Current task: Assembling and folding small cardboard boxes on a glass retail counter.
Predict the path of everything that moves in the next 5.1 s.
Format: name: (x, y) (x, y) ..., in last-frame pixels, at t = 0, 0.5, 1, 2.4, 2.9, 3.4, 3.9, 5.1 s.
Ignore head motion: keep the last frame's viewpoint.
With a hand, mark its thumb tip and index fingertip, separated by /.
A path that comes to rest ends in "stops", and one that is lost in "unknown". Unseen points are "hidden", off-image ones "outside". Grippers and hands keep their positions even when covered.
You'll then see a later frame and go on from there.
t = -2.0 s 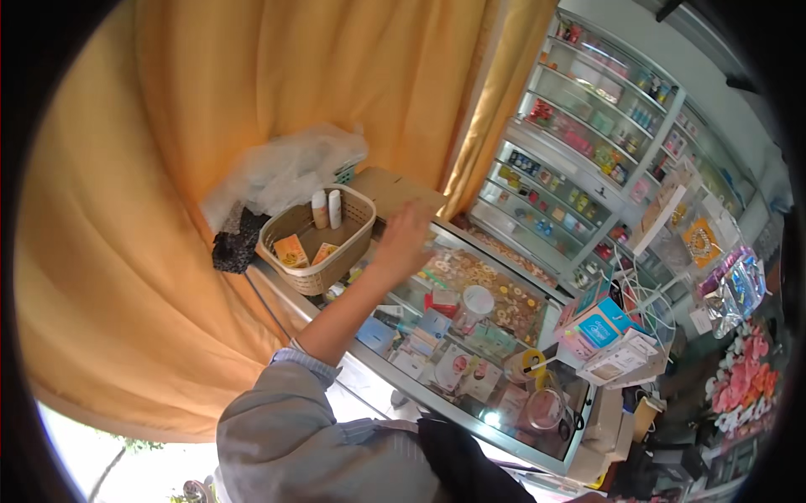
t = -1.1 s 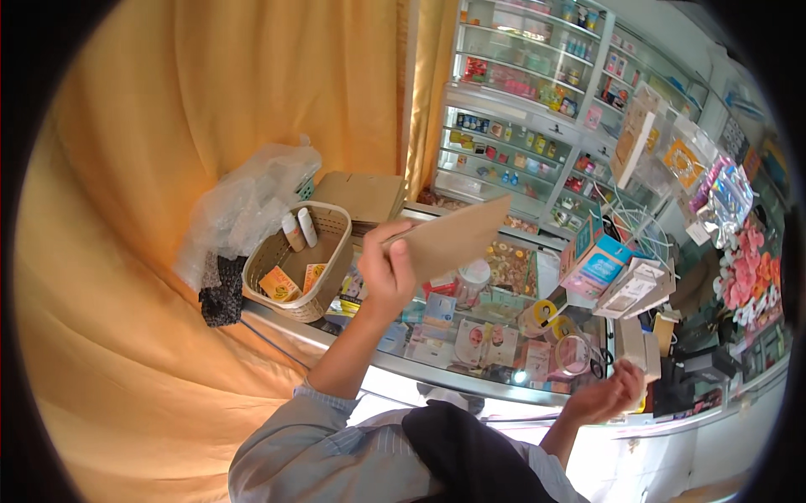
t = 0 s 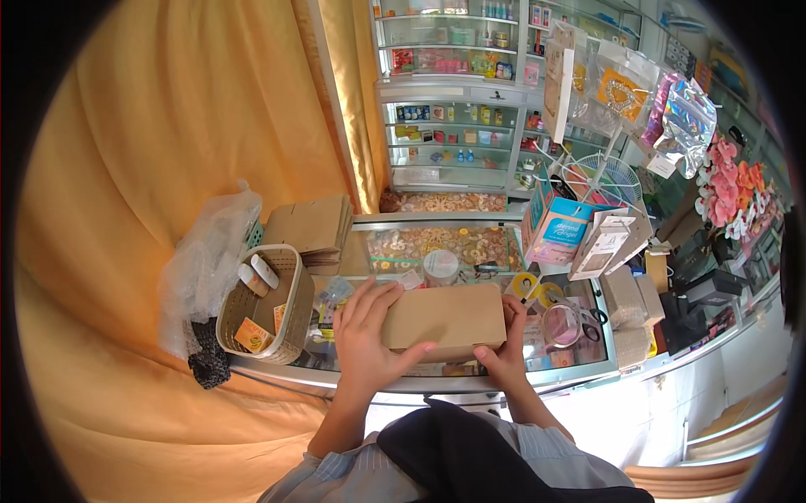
small brown cardboard box: (445, 321) (444, 313) (467, 325) (459, 338) (459, 340) stops
left hand: (435, 343)/(399, 293) (433, 352)/(393, 285) (433, 361)/(406, 311) (442, 374)/(421, 329) (424, 373)/(418, 330) (424, 357)/(418, 331) (422, 360)/(401, 305) (420, 374)/(414, 332)
right hand: (474, 350)/(502, 295) (504, 353)/(545, 293) (476, 365)/(522, 297) (470, 380)/(488, 328) (495, 379)/(487, 331) (512, 361)/(508, 313) (509, 359)/(516, 305) (515, 361)/(506, 338)

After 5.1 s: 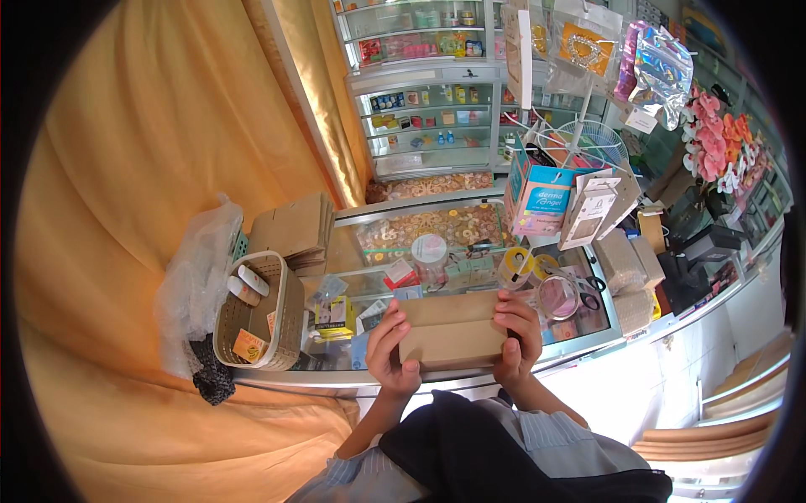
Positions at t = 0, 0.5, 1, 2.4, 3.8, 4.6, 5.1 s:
small brown cardboard box: (451, 331) (451, 330) (450, 329) (450, 329) (361, 279) (374, 282) (376, 282)
left hand: (415, 364)/(404, 322) (412, 362)/(408, 329) (417, 359)/(417, 330) (426, 364)/(424, 333) (361, 291)/(328, 286) (371, 306)/(307, 286) (355, 325)/(311, 320)
right hand: (510, 341)/(498, 317) (509, 342)/(496, 321) (507, 342)/(488, 324) (500, 356)/(481, 326) (491, 343)/(500, 294) (481, 331)/(491, 304) (535, 318)/(541, 300)

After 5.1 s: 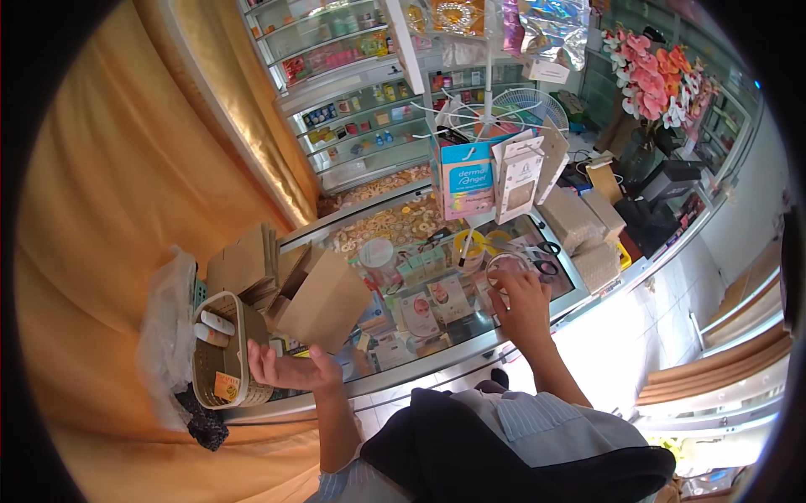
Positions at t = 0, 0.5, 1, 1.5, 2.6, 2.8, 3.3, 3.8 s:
clear tape roll: (508, 273) (416, 341) (406, 332) (410, 337) (424, 344) (411, 344) (427, 340) (425, 341)
left hand: (309, 345)/(267, 349) (392, 319)/(395, 324) (405, 330)/(391, 324) (415, 342)/(396, 331) (386, 322)/(386, 323) (356, 325)/(361, 324) (399, 327)/(395, 325) (399, 328)/(396, 327)
right hand: (493, 297)/(493, 278) (432, 342)/(431, 327) (427, 329)/(431, 316) (428, 335)/(433, 324) (418, 344)/(429, 332) (414, 341)/(427, 331) (421, 336)/(435, 331) (421, 338)/(439, 333)

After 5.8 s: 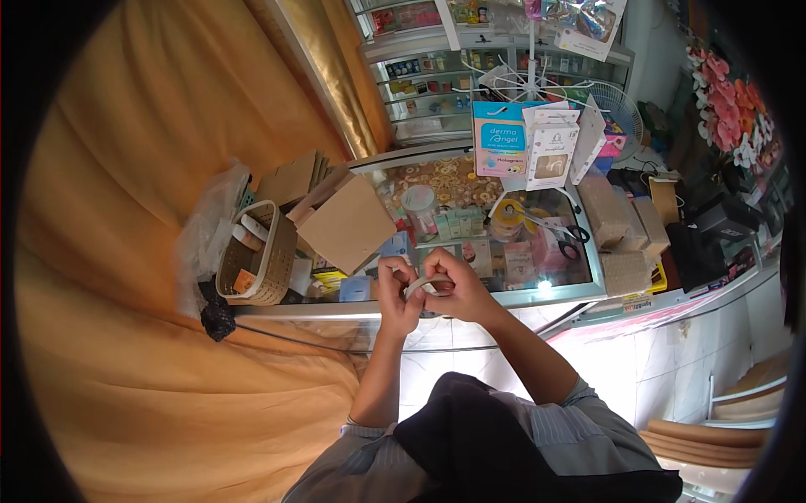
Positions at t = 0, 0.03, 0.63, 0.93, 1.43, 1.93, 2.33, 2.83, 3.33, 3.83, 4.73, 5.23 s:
left hand: (423, 284)/(411, 274) (424, 284)/(409, 274) (389, 279)/(407, 276) (392, 276)/(409, 275) (405, 286)/(411, 274) (421, 299)/(415, 281) (425, 298)/(414, 281) (427, 303)/(414, 282) (428, 301)/(412, 285) (427, 297)/(417, 284) (429, 307)/(411, 284) (429, 311)/(408, 286)

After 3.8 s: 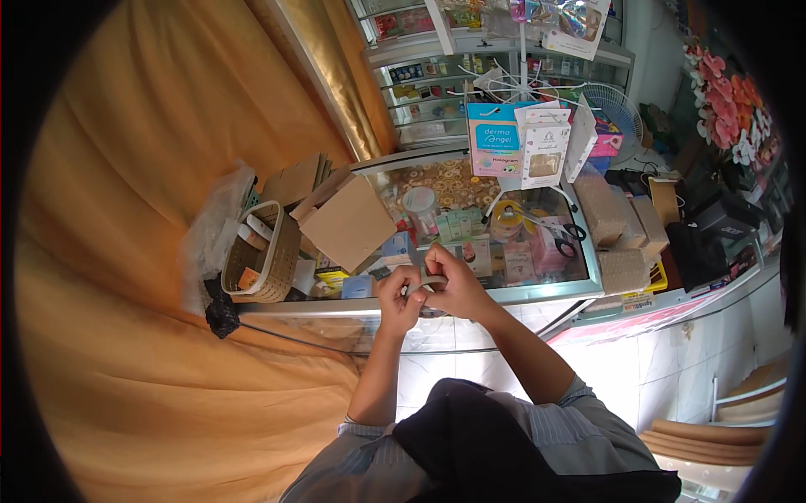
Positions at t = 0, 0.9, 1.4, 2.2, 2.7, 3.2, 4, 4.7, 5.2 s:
left hand: (426, 293)/(417, 281) (427, 302)/(411, 281) (427, 307)/(408, 284) (421, 300)/(410, 280) (427, 302)/(409, 281) (425, 300)/(404, 287) (421, 306)/(410, 282) (425, 310)/(410, 277) (440, 312)/(413, 281)
right hand: (414, 297)/(437, 274) (416, 295)/(434, 271) (414, 298)/(437, 276) (413, 302)/(431, 274) (413, 300)/(432, 273) (412, 301)/(430, 277) (415, 295)/(423, 287) (418, 292)/(432, 280) (418, 294)/(434, 278)

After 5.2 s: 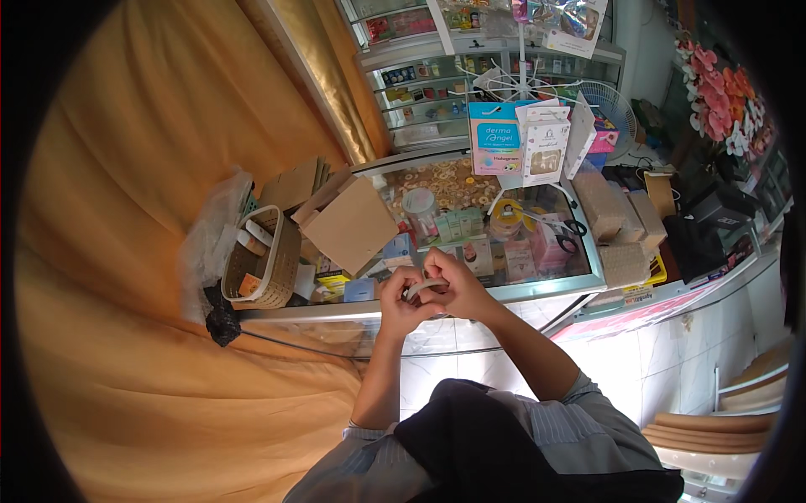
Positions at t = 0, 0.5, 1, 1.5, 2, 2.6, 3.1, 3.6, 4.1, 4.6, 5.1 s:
clear tape roll: (427, 290) (427, 292) (430, 293) (428, 292) (429, 292) (430, 292) (427, 292) (426, 291) (425, 292) (419, 276) (422, 286)
left hand: (446, 311)/(417, 282) (448, 313)/(417, 285) (446, 316)/(415, 291) (445, 312)/(418, 286) (444, 308)/(419, 285) (442, 306)/(415, 287) (445, 309)/(406, 273) (444, 309)/(403, 275) (442, 308)/(403, 275) (388, 268)/(382, 263) (393, 275)/(407, 290)
right hand: (423, 295)/(439, 277) (423, 298)/(438, 278) (424, 300)/(438, 279) (423, 301)/(438, 280) (424, 303)/(438, 280) (426, 302)/(439, 279) (426, 299)/(429, 287) (428, 296)/(429, 286) (426, 299)/(429, 289) (428, 281)/(435, 261) (428, 286)/(440, 279)

